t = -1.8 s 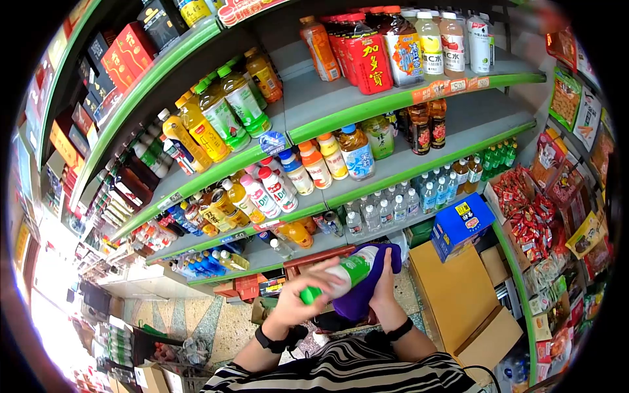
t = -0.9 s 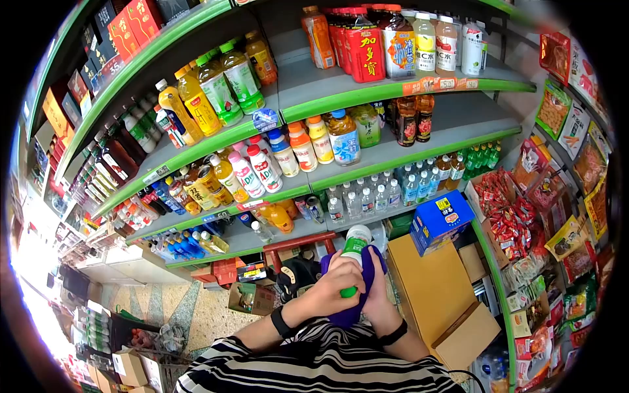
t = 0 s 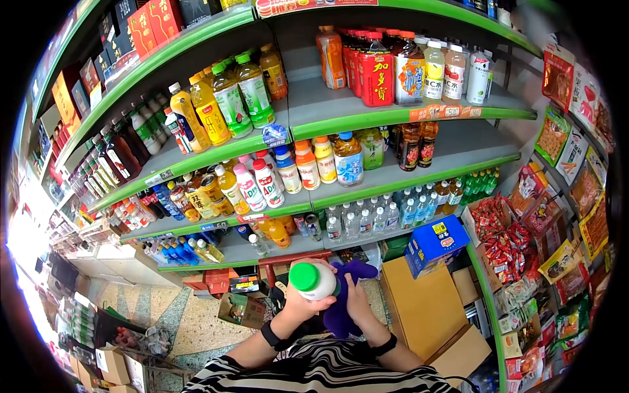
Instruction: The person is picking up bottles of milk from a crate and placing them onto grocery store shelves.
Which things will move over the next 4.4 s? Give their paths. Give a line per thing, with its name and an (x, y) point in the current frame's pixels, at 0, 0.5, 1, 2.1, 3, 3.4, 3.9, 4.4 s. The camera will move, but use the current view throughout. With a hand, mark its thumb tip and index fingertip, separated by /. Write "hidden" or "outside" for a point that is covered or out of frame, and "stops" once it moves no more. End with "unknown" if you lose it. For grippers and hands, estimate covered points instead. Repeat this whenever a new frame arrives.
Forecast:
white milk bottle with green cap and label: (317, 281) (334, 263) (373, 262) (359, 284) (361, 268) (363, 263) (321, 281) (265, 280)
purple cleaning cloth: (347, 298) (351, 290) (369, 287) (383, 287) (362, 300) (359, 289) (345, 290) (308, 293)
left hand: (336, 301)/(318, 260) (325, 270)/(326, 254) (354, 305)/(344, 281) (345, 314)/(333, 298) (346, 300)/(338, 288) (328, 293)/(328, 296) (328, 280)/(318, 266) (254, 256)/(256, 257)
right hand: (347, 275)/(340, 274) (323, 296)/(334, 271) (378, 272)/(377, 264) (401, 245)/(394, 246) (372, 262)/(369, 261) (375, 262)/(371, 255) (323, 307)/(326, 276) (301, 303)/(296, 277)

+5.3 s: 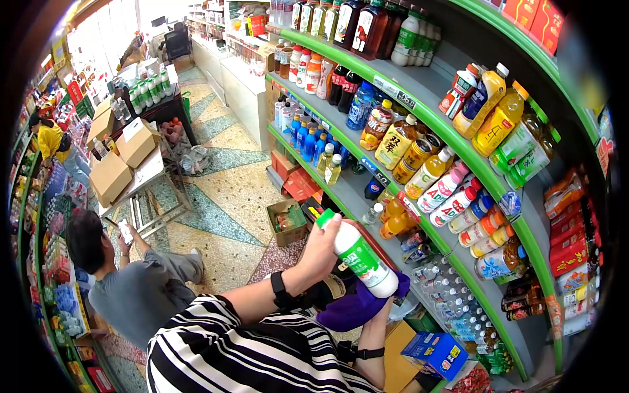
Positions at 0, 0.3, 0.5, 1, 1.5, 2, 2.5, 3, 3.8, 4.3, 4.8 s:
white milk bottle with green cap and label: (361, 257) (354, 237) (346, 234) (315, 206) (300, 174) (335, 190) (326, 199) (314, 206) (338, 216) (343, 255) (359, 299)
purple cleaning cloth: (358, 306) (352, 278) (346, 261) (343, 215) (303, 199) (324, 216) (316, 222) (324, 219) (325, 244) (354, 297) (369, 347)
left hand: (337, 217)/(347, 221) (343, 216)/(340, 203) (335, 233)/(336, 212) (307, 204)/(310, 184) (300, 172)/(302, 160) (298, 199)/(303, 189) (288, 223)/(305, 205) (284, 213)/(300, 214) (307, 225)/(315, 211) (335, 246)/(351, 251) (356, 256)/(376, 291)
right hand: (389, 276)/(379, 265) (395, 260)/(378, 242) (385, 243)/(367, 230) (345, 208)/(334, 203) (280, 195)/(302, 177) (330, 204)/(350, 198) (336, 204)/(354, 199) (361, 203)/(354, 191) (312, 228)/(331, 218) (332, 292)/(370, 273) (347, 336)/(385, 320)

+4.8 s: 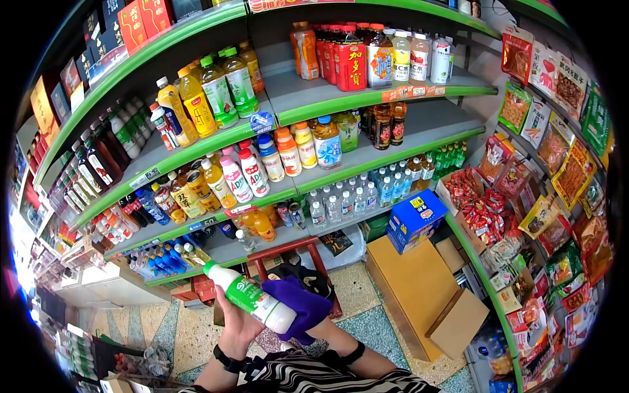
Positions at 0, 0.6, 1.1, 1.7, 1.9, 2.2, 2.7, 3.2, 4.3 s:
white milk bottle with green cap and label: (252, 298) (257, 311) (199, 305) (127, 270) (120, 261) (114, 264) (118, 268) (109, 158) (125, 139)
purple cleaning cloth: (299, 308) (287, 291) (216, 291) (118, 278) (122, 292) (117, 289) (123, 289) (140, 291) (139, 295)
left hand: (212, 284)/(251, 281) (225, 300)/(268, 298) (190, 298)/(205, 291) (115, 272)/(128, 268) (122, 286)/(129, 278) (117, 289)/(127, 281) (120, 289)/(133, 286) (132, 289)/(144, 293) (131, 294)/(141, 297)
right hand: (278, 321)/(275, 285) (302, 290)/(287, 282) (233, 286)/(237, 289) (127, 292)/(129, 273) (116, 286)/(118, 266) (108, 287)/(111, 268) (106, 280)/(110, 262) (95, 179)/(102, 158) (118, 160)/(130, 142)

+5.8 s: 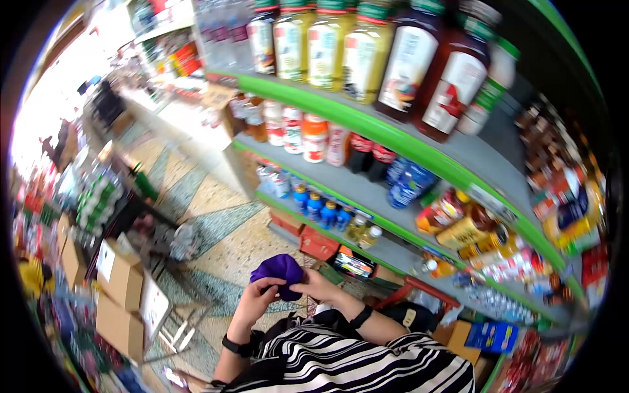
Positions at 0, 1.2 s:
purple cleaning cloth: (278, 275) (165, 189)
left hand: (276, 288)/(284, 283) (154, 191)/(158, 190)
right hand: (289, 288)/(285, 273) (172, 188)/(174, 189)

